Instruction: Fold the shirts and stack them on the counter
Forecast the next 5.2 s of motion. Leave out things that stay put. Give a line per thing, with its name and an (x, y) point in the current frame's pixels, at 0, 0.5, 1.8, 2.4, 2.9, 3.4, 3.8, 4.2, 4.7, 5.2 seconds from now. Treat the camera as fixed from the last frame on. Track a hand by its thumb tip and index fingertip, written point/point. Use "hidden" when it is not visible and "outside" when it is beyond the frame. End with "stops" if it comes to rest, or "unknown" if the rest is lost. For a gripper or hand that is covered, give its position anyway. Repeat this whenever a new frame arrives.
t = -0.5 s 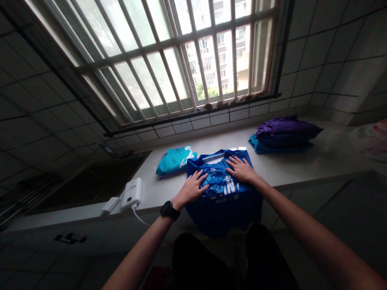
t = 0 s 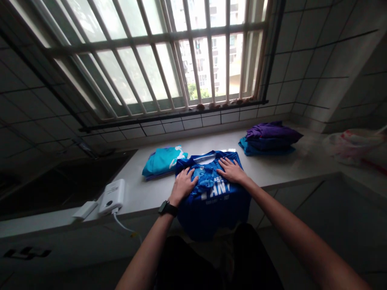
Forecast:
left hand: (197, 177)/(194, 170) (197, 176)/(195, 170) (196, 175)/(195, 170) (193, 175)/(189, 171) (192, 175)/(190, 171) (193, 175)/(190, 172) (193, 175)/(190, 171) (193, 175)/(191, 170) (192, 185)/(191, 177) (179, 175)/(181, 171)
right hand: (216, 170)/(217, 161) (217, 170)/(217, 161) (216, 170)/(216, 163) (216, 170)/(216, 163) (216, 171)/(216, 163) (216, 171)/(216, 163) (216, 171)/(215, 164) (216, 171)/(215, 164) (217, 178)/(216, 171) (224, 168)/(222, 163)

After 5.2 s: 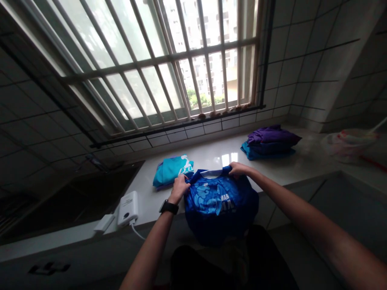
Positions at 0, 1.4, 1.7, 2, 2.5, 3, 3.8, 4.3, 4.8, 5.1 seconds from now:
blue shirt with white lettering: (220, 203) (220, 183) (220, 189) (221, 188) (221, 188) (217, 183) (224, 180) (218, 185) (224, 179) (223, 181)
left hand: (187, 183)/(188, 179) (191, 203)/(197, 200) (185, 215)/(193, 207) (197, 213)/(200, 197) (199, 214)/(200, 197) (205, 196)/(201, 190) (213, 208)/(213, 191) (192, 214)/(202, 208) (203, 175)/(204, 164) (211, 193)/(210, 183)
right hand: (229, 173)/(227, 169) (255, 191)/(253, 191) (266, 199)/(252, 187) (256, 193)/(252, 183) (254, 192)/(250, 183) (241, 169)/(234, 161) (241, 187)/(236, 178) (251, 203)/(237, 198) (251, 170)/(246, 161) (238, 182)/(236, 175)

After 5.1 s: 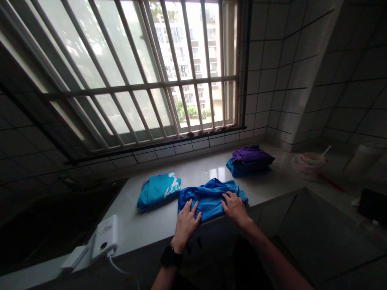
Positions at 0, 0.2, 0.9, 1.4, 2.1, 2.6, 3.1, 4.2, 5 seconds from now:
blue shirt with white lettering: (210, 200) (208, 200) (205, 205) (204, 202) (200, 205) (203, 200) (203, 205) (150, 189) (152, 189)
left hand: (198, 212)/(197, 202) (198, 213)/(197, 203) (206, 223)/(201, 212) (187, 233)/(198, 213) (183, 214)/(189, 207) (194, 205)/(189, 198) (195, 207)/(195, 199) (162, 180)/(161, 177) unknown
right hand: (223, 201)/(222, 193) (225, 185)/(224, 174) (207, 194)/(200, 181) (215, 211)/(209, 201) (217, 209)/(212, 209) (216, 199)/(213, 193) (213, 201)/(212, 197) (215, 200)/(214, 201) (215, 200)/(214, 201)

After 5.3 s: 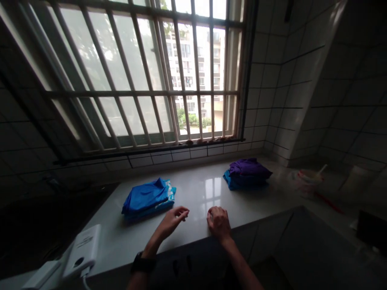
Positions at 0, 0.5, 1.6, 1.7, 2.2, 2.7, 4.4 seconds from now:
purple shirt with red striped sleeve: (249, 168) (249, 168) (219, 166) (209, 175) (195, 206) (197, 207) (212, 213)
left hand: (188, 210)/(188, 212) (184, 225)/(186, 228) (186, 226)/(189, 228) (187, 226)/(190, 224) (187, 226)/(184, 212) stops
right hand: (210, 214)/(208, 215) (209, 217)/(207, 216) (226, 150)/(227, 150) (220, 158)/(221, 158) (214, 204)/(214, 190) (216, 211)/(215, 209) (225, 192)/(212, 194)

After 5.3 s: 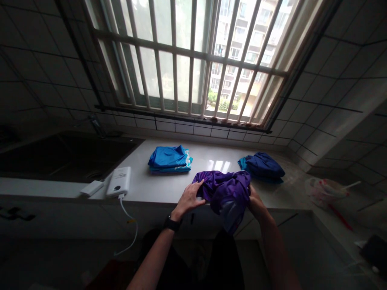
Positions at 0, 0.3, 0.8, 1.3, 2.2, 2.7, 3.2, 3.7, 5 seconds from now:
purple shirt with red striped sleeve: (224, 193) (222, 194) (219, 190) (226, 204) (210, 186) (206, 194) (209, 195) (202, 194) (207, 196)
left hand: (204, 200)/(205, 182) (201, 197)/(202, 181) (203, 202)/(208, 190) (208, 250)/(211, 240) (192, 145)/(191, 148) (202, 185)/(201, 176) (201, 183)/(197, 174) (170, 183)/(167, 179) (202, 181)/(201, 170)
right hand: (236, 192)/(238, 179) (239, 182)/(248, 173) (226, 195)/(229, 185) (243, 180)/(241, 179) (246, 141)/(241, 138) (226, 187)/(229, 180) (221, 179)/(220, 171) (217, 183)/(217, 175) (256, 188)/(259, 189)

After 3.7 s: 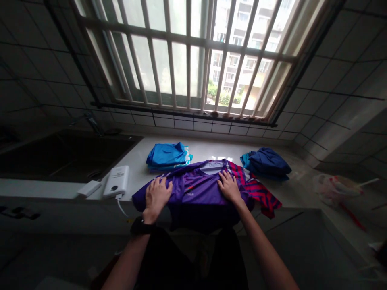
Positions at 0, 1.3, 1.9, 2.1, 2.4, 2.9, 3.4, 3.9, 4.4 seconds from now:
purple shirt with red striped sleeve: (203, 193) (208, 195) (204, 195) (205, 195) (206, 195) (205, 195) (203, 193) (214, 196) (211, 198)
left hand: (169, 182)/(167, 178) (203, 180)/(202, 168) (204, 180)/(202, 169) (203, 179)/(202, 169) (202, 178)/(199, 173) (197, 177)/(199, 172) (162, 174)/(155, 178) (204, 200)/(207, 189) (189, 175)/(188, 174)
right hand: (218, 181)/(218, 173) (260, 186)/(263, 187) (238, 164)/(233, 160) (225, 183)/(223, 177) (227, 179)/(228, 171) (227, 179)/(229, 172) (228, 181)/(228, 173) stops

